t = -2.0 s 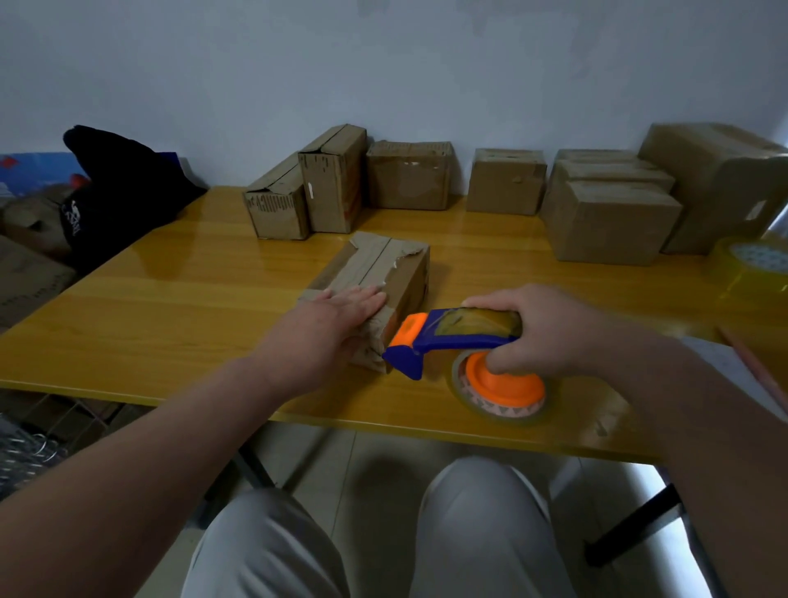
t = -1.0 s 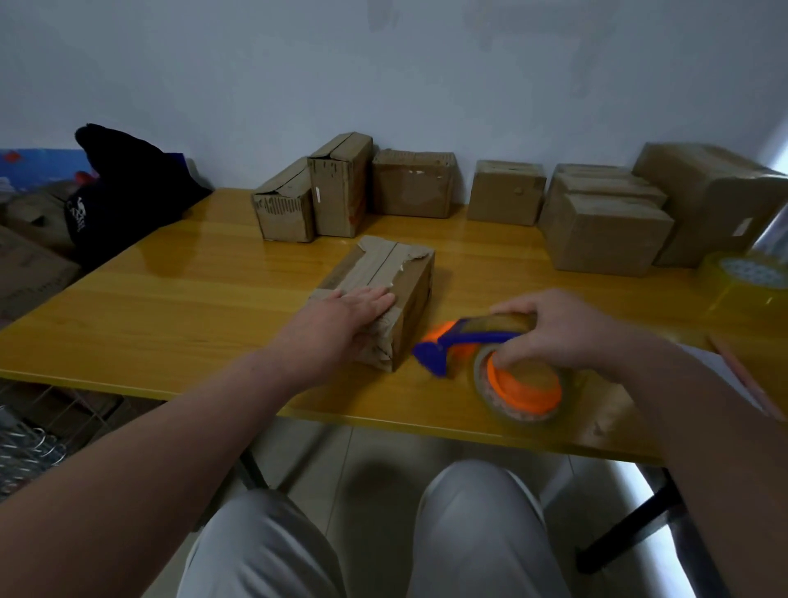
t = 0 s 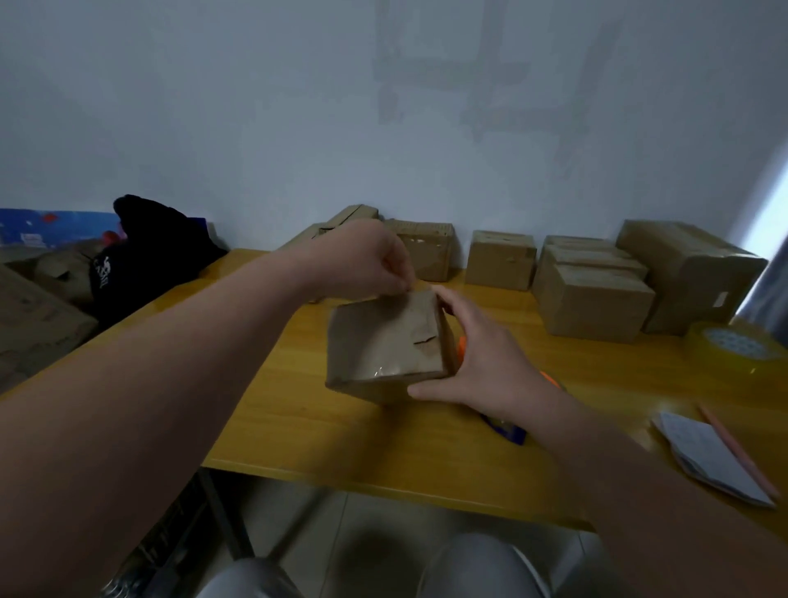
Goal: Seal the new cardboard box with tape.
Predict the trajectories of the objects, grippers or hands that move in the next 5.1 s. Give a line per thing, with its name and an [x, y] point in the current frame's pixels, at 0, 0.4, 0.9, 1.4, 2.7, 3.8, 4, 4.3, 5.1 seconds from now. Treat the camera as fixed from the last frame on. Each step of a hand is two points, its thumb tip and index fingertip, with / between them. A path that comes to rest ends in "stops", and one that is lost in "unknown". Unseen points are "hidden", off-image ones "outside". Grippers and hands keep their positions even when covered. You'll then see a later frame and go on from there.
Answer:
small oblong cardboard box: [388, 345] [395, 366] [390, 384] [386, 385] [388, 379] [378, 389] [377, 390] [376, 391] [371, 387]
left hand: [408, 281]/[416, 287] [415, 280]/[425, 265] [392, 320]/[414, 313] [388, 319]/[411, 315] [399, 320]/[411, 315] [354, 304]/[359, 298] [355, 311]/[364, 302] [354, 303]/[355, 312] [367, 312]/[379, 307]
right hand: [402, 390]/[425, 278] [389, 348]/[438, 298] [430, 375]/[463, 316] [413, 358]/[423, 311] [453, 257]/[445, 294] [392, 362]/[372, 312] [395, 369]/[367, 321] [396, 370]/[366, 324] [417, 321]/[431, 274]

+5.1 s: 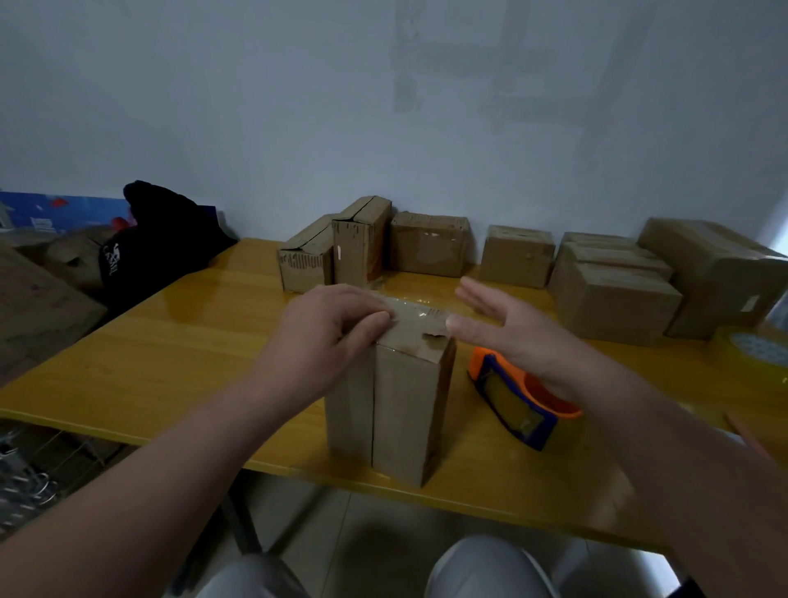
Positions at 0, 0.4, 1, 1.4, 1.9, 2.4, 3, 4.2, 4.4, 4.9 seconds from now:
small oblong cardboard box: [390, 388] [388, 381] [397, 386] [397, 381] [388, 384] [400, 390] [405, 398] [408, 362] [413, 363] [415, 360]
left hand: [388, 310]/[399, 305] [378, 305]/[398, 310] [379, 302]/[404, 312] [378, 307]/[370, 289] [377, 301]/[358, 290] [377, 304]/[362, 291] [382, 305]/[366, 301] [377, 357]/[376, 329] [376, 359]/[380, 339] [366, 378]/[370, 357]
right hand: [443, 321]/[453, 270] [420, 359]/[412, 293] [424, 408]/[415, 295] [414, 272]/[408, 253] [370, 299]/[376, 276] [390, 261]/[382, 265] [430, 242]/[391, 279] [471, 353]/[463, 342] [479, 365]/[469, 349] [448, 377]/[438, 352]

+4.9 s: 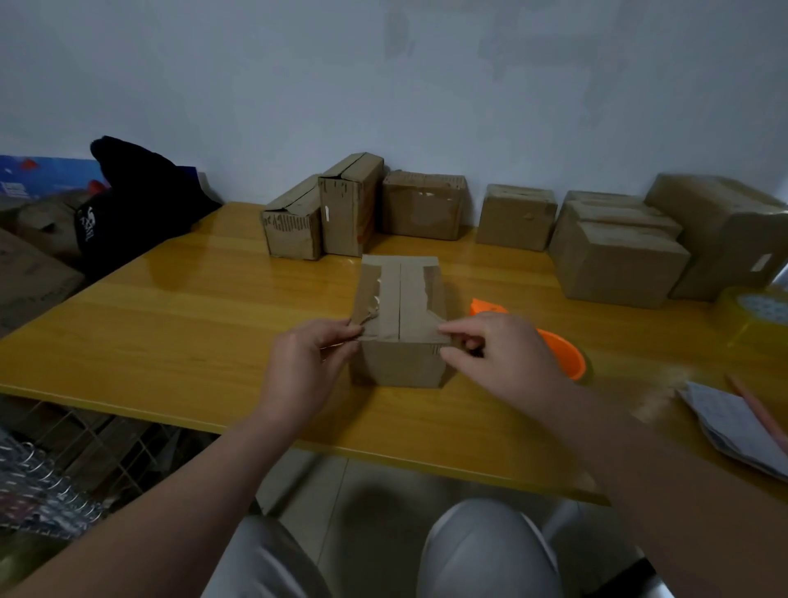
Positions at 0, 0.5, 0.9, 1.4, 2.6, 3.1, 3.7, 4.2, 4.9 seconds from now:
small oblong cardboard box: [400, 321] [427, 333] [433, 342] [427, 351] [427, 351] [427, 351] [426, 346] [386, 337] [431, 341]
orange and blue tape dispenser: [548, 350] [508, 338] [511, 270] [481, 300] [547, 343] [549, 355] [532, 367] [475, 362] [561, 369]
left hand: [353, 344]/[357, 321] [374, 348]/[382, 330] [383, 342]/[391, 342] [386, 283]/[398, 303] [354, 320]/[344, 335] [369, 341]/[356, 358] [365, 354]/[373, 324] [356, 368]/[333, 306] [374, 382]/[412, 312]
right hand: [439, 341]/[430, 315] [515, 344]/[519, 306] [482, 271]/[510, 214] [490, 321]/[470, 248] [552, 351]/[510, 292] [555, 369]/[512, 308] [555, 403]/[513, 318] [496, 398]/[470, 309] [563, 390]/[525, 319]

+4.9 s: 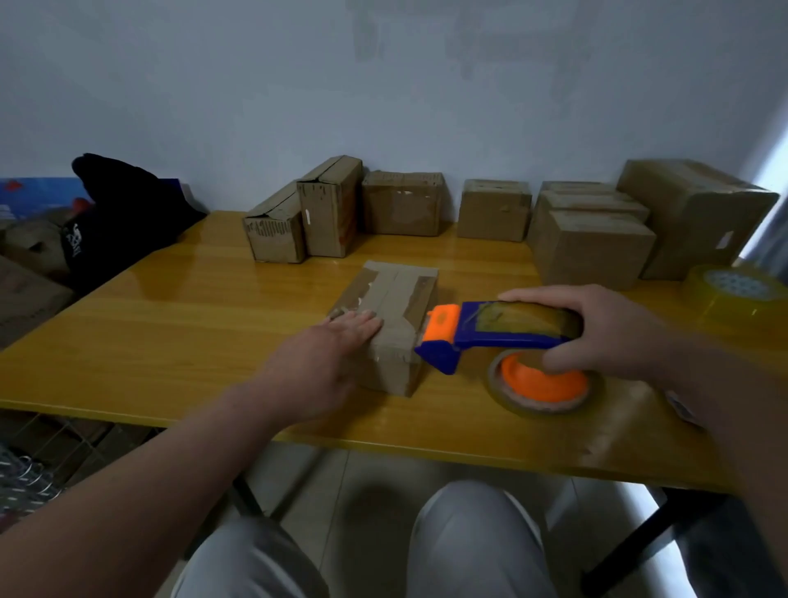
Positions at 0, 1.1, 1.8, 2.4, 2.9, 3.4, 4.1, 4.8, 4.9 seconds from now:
small oblong cardboard box: [388, 324] [390, 329] [385, 335] [375, 318] [376, 344] [381, 356] [379, 364] [383, 345] [382, 342]
orange and blue tape dispenser: [515, 345] [501, 382] [513, 362] [499, 355] [493, 355] stops
left hand: [355, 374]/[388, 305] [363, 363]/[397, 304] [365, 346]/[397, 301] [366, 258]/[380, 254] [384, 232]/[392, 214] [419, 277]/[428, 266] stops
right hand: [528, 368]/[488, 303] [501, 376]/[471, 341] [488, 351]/[498, 301] [488, 368]/[485, 304] [391, 343]/[429, 255] [442, 360]/[480, 251] [439, 327]/[439, 258] [438, 242]/[440, 267] [442, 233]/[446, 273]

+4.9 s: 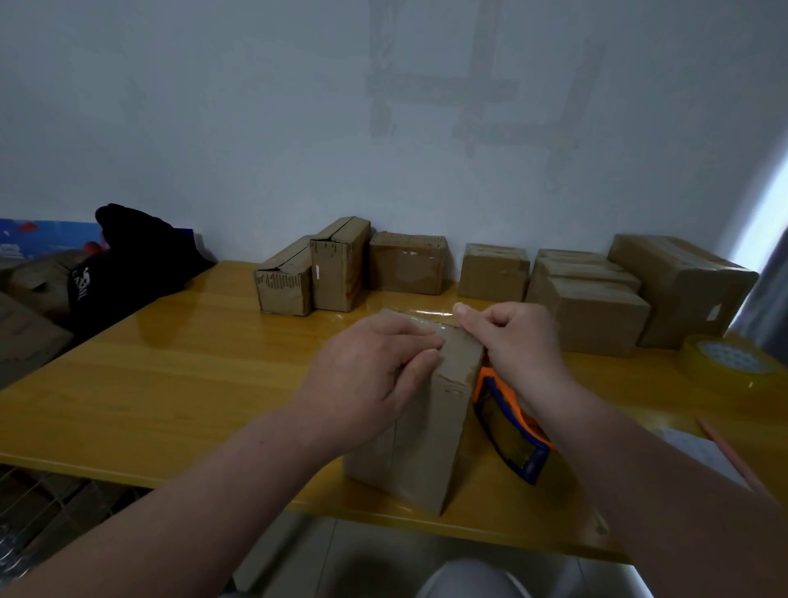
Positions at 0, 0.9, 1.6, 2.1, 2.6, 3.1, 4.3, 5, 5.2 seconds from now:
small oblong cardboard box: [416, 413] [397, 415] [407, 412] [406, 412] [408, 414] [403, 419] [409, 412] [392, 293] [423, 269]
left hand: [439, 348]/[448, 334] [398, 330]/[401, 296] [399, 341]/[426, 323] [389, 335]/[419, 333] [396, 333]/[399, 325] [389, 340]/[373, 306] [399, 320]/[393, 307] [368, 307]/[366, 217] [405, 287]/[384, 212]
right hand: [456, 299]/[458, 337] [407, 393]/[415, 342] [429, 369]/[458, 283] [435, 362]/[423, 311] [448, 376]/[419, 300] [391, 329]/[380, 296] [429, 366]/[426, 318] [402, 335]/[398, 215] [432, 304]/[429, 203]

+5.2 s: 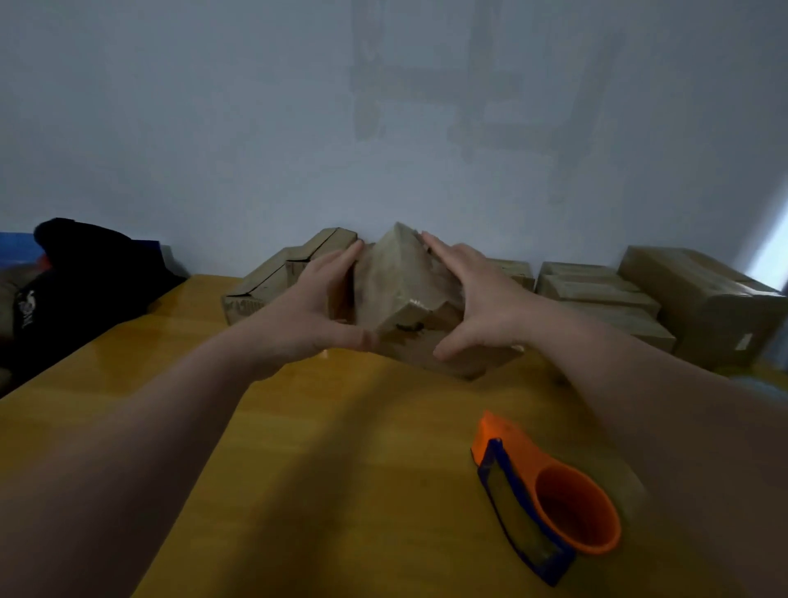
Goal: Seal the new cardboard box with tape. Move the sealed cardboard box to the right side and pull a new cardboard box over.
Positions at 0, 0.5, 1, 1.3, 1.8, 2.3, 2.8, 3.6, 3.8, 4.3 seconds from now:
small oblong cardboard box: [416, 302] [485, 322] [486, 323] [479, 337] [479, 337] [479, 337] [479, 337] [479, 337] [479, 337] hidden
orange and blue tape dispenser: [545, 496] [545, 496] [545, 496] [545, 496] [545, 496] [545, 496] [545, 496] [510, 357] [459, 325] [438, 365]
wide cardboard box with torn top: [394, 323] [394, 323] [394, 323] [384, 233] [379, 248] [373, 235] [364, 548] [378, 584] [385, 563] [385, 533]
left hand: [393, 347]/[367, 242] [398, 311]/[400, 285] [380, 298]/[387, 282] [352, 265]/[355, 254] [344, 270]/[346, 260] [381, 292]/[372, 218] [365, 518]/[372, 386] [380, 469]/[400, 411] [375, 439]/[400, 409] [294, 358]/[314, 375]
right hand: [427, 354]/[422, 228] [486, 342]/[462, 270] [467, 334]/[471, 287] [415, 284]/[419, 254] [393, 289]/[403, 243] [392, 308]/[394, 221] [456, 500]/[454, 381] [517, 349]/[531, 328] [446, 373]/[479, 293] [452, 420]/[440, 333]

